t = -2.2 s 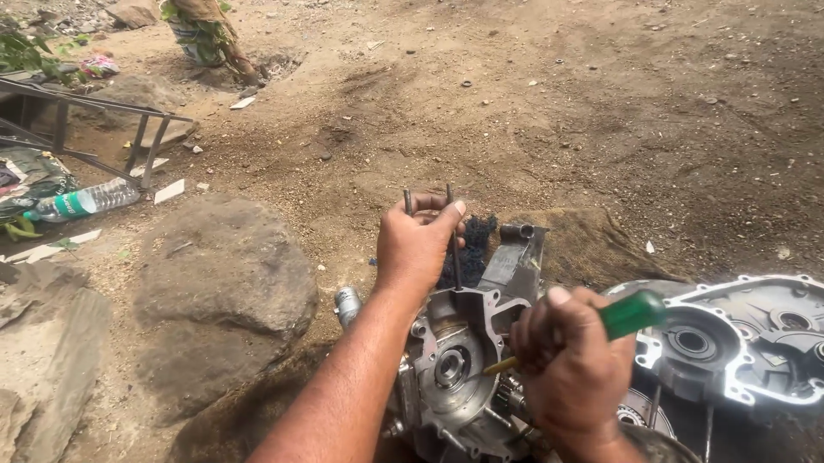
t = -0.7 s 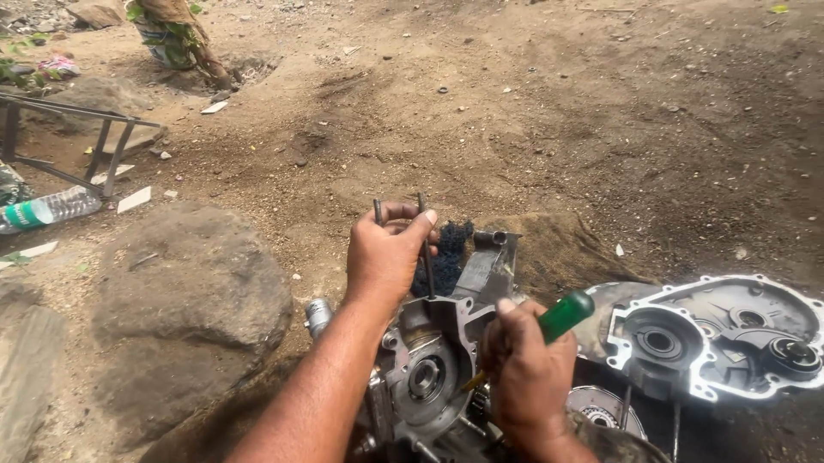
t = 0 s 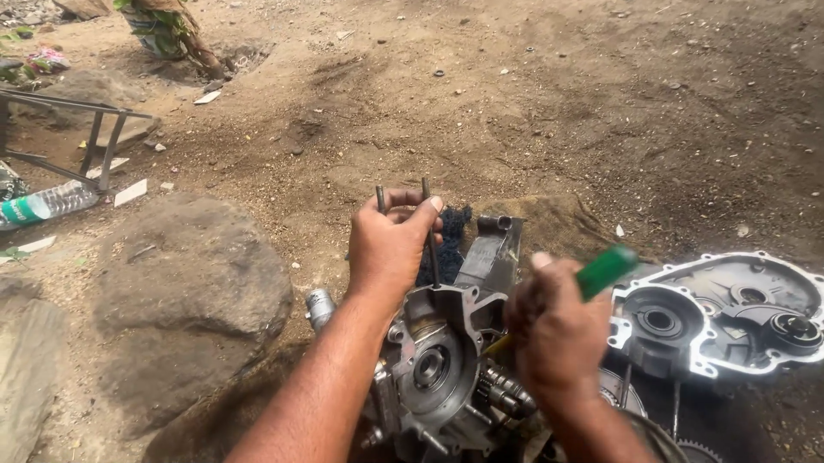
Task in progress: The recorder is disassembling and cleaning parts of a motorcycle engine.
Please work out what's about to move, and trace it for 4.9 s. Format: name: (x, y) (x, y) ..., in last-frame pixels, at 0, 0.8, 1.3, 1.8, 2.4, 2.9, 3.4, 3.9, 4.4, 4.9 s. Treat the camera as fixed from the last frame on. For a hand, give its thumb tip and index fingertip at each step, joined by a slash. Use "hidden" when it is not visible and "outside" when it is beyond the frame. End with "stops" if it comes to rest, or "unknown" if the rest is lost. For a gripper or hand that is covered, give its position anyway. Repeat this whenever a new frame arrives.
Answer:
green-handled screwdriver with yellow shaft: (547, 313) (526, 330) (520, 344) (507, 349) (540, 317) (534, 320) (524, 328) (498, 345) (490, 352) (485, 347)
right hand: (529, 269)/(540, 302) (504, 288)/(511, 337) (506, 295)/(502, 343) (508, 293)/(502, 342) (521, 277)/(513, 330) (517, 277)/(517, 327) (531, 276)/(517, 323) (504, 296)/(490, 341) (507, 301)/(495, 342) (497, 303)/(488, 343)

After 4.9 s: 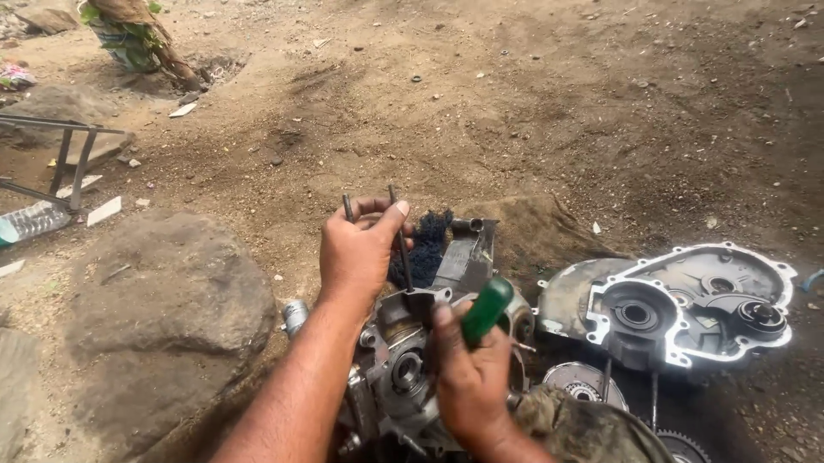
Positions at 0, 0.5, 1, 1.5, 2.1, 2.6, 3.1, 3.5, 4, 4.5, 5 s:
green-handled screwdriver with yellow shaft: (461, 342) (473, 341) (475, 330) (515, 311) (499, 328) hidden hidden hidden hidden hidden hidden
engine crankcase half with long studs: (424, 354) (427, 355) (424, 352) (431, 348) (431, 355) (439, 340) (455, 354) (465, 369) (484, 369) (477, 378) (473, 376)
dirty olive rag: (590, 428) (590, 428) (590, 428) (590, 428) (590, 428) (579, 404) (575, 395) (519, 372) (495, 414) (577, 423) outside
left hand: (405, 203)/(396, 205) (405, 205)/(396, 206) (410, 207)/(399, 208) (409, 207)/(400, 206) (412, 210)/(404, 209) (415, 211)/(406, 213) (444, 223)/(432, 226) (480, 234)/(471, 237) (488, 242)/(479, 244) (482, 243)/(473, 242) (476, 245)/(466, 246)
right hand: (471, 299)/(464, 339) (476, 298)/(466, 336) (461, 296)/(458, 331) (488, 282)/(482, 323) (495, 278)/(489, 318) unknown

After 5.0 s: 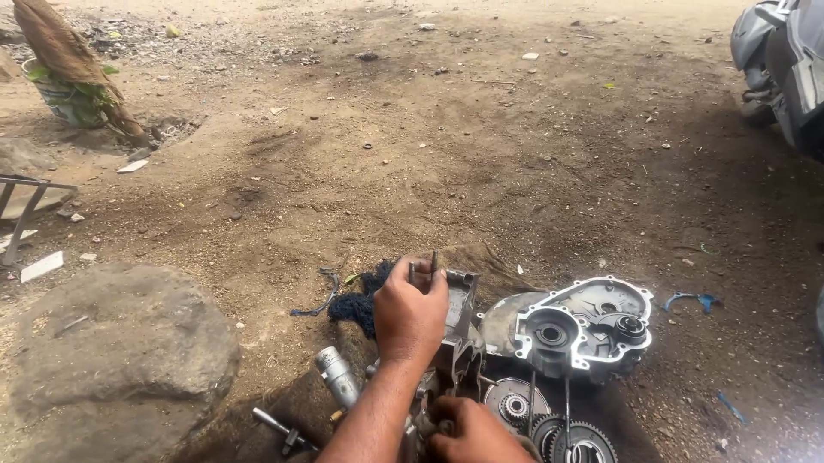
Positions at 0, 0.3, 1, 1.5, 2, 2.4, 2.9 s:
dirty olive rag: (448, 435) (435, 442) (491, 418) (487, 425) (458, 429) (451, 429) (459, 402)
left hand: (440, 271)/(432, 272) (443, 264)/(434, 266) (441, 264)/(431, 267) (442, 265)/(432, 266) (440, 265)/(430, 269) (438, 264)/(431, 266) (444, 252)/(436, 268)
right hand: (442, 435)/(441, 407) (440, 445)/(425, 424) (441, 416)/(440, 378) (453, 436)/(448, 401) (438, 425)/(426, 373) (444, 414)/(436, 363) (461, 393)/(453, 346)

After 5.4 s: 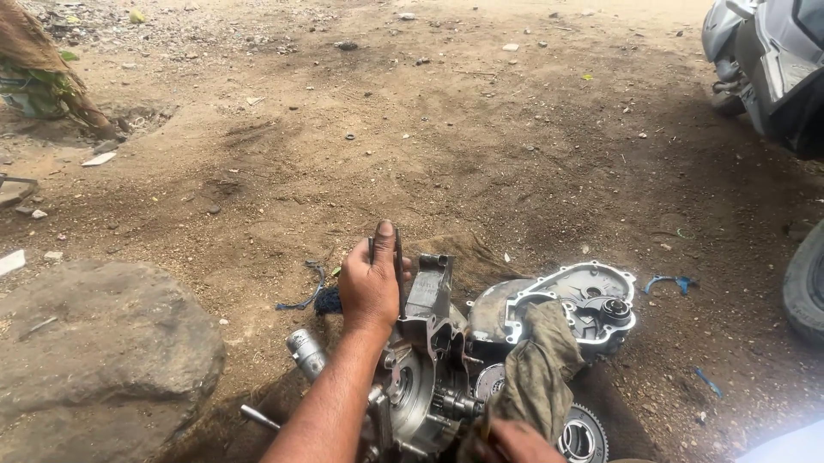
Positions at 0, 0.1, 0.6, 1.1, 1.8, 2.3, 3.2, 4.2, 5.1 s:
green-handled screwdriver with yellow shaft: hidden (491, 411) (447, 396) (435, 397) (427, 408) (408, 401) (407, 393) (394, 396) (404, 381)
engine crankcase half with long studs: (418, 363) (422, 363) (424, 358) (419, 360) (421, 352) (414, 343) (414, 335) stops
left hand: (387, 225)/(398, 260) (391, 226)/(402, 257) (396, 233)/(407, 261) (390, 234)/(401, 262) (376, 234)/(395, 252) (336, 225)/(367, 246) (324, 222)/(359, 245) (321, 217)/(359, 238) (322, 214)/(356, 237)

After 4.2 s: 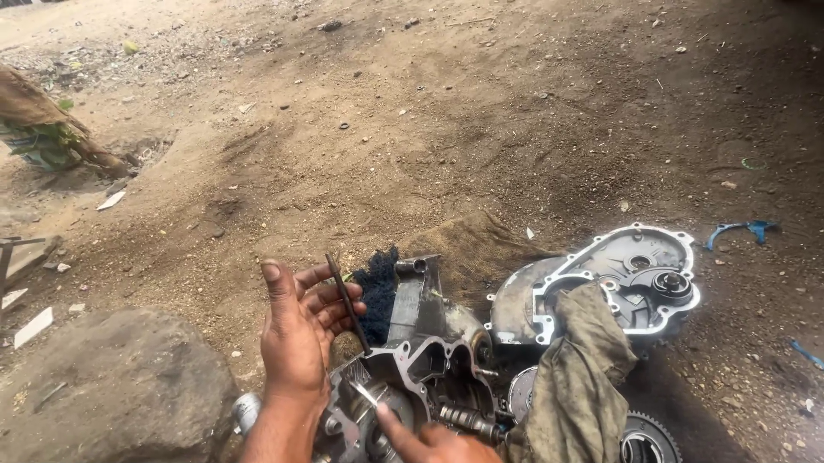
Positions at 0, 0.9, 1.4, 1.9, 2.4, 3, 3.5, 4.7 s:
green-handled screwdriver with yellow shaft: (412, 437) (419, 421) (414, 439) (412, 457) (421, 449) (422, 428) (418, 462) (407, 454)
right hand: (407, 449)/(383, 413) (405, 441)/(380, 397) (404, 447)/(380, 412) (397, 446)/(384, 417) (413, 458)/(383, 401) (422, 461)/(384, 398) outside/(388, 421) outside/(373, 418)

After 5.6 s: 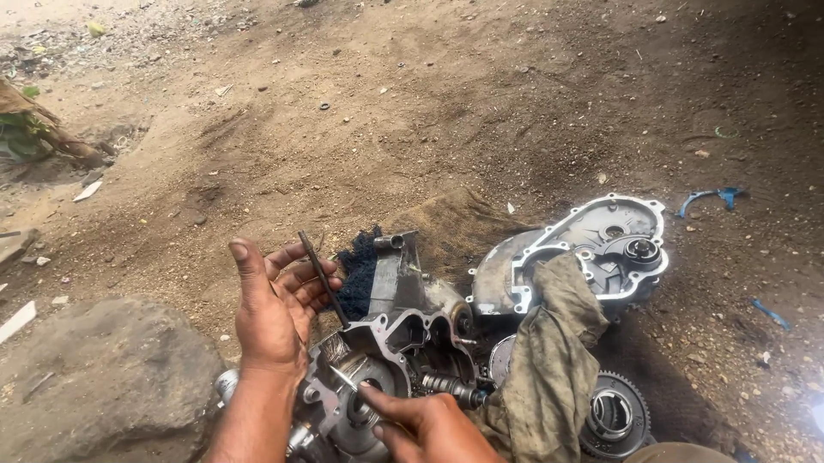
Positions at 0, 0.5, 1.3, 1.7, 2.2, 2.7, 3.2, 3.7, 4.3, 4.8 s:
green-handled screwdriver with yellow shaft: (394, 418) (390, 406) (385, 393) (393, 401) (449, 340) (467, 363) (470, 346) (477, 345) (463, 349) (479, 341)
left hand: (230, 247)/(303, 252) (237, 247)/(307, 253) (238, 246)/(309, 253) (243, 246)/(312, 251) (239, 251)/(306, 252) (240, 251)/(307, 252) (242, 248)/(306, 253) (246, 250)/(309, 255) stops
right hand: (379, 430)/(362, 387) (378, 421)/(358, 383) (390, 418)/(351, 376) (399, 420)/(360, 372) (432, 353)/(432, 309) (452, 351)/(450, 344) (451, 340)/(452, 326) (453, 346)/(443, 329) (443, 353)/(430, 331) (452, 345)/(439, 331)

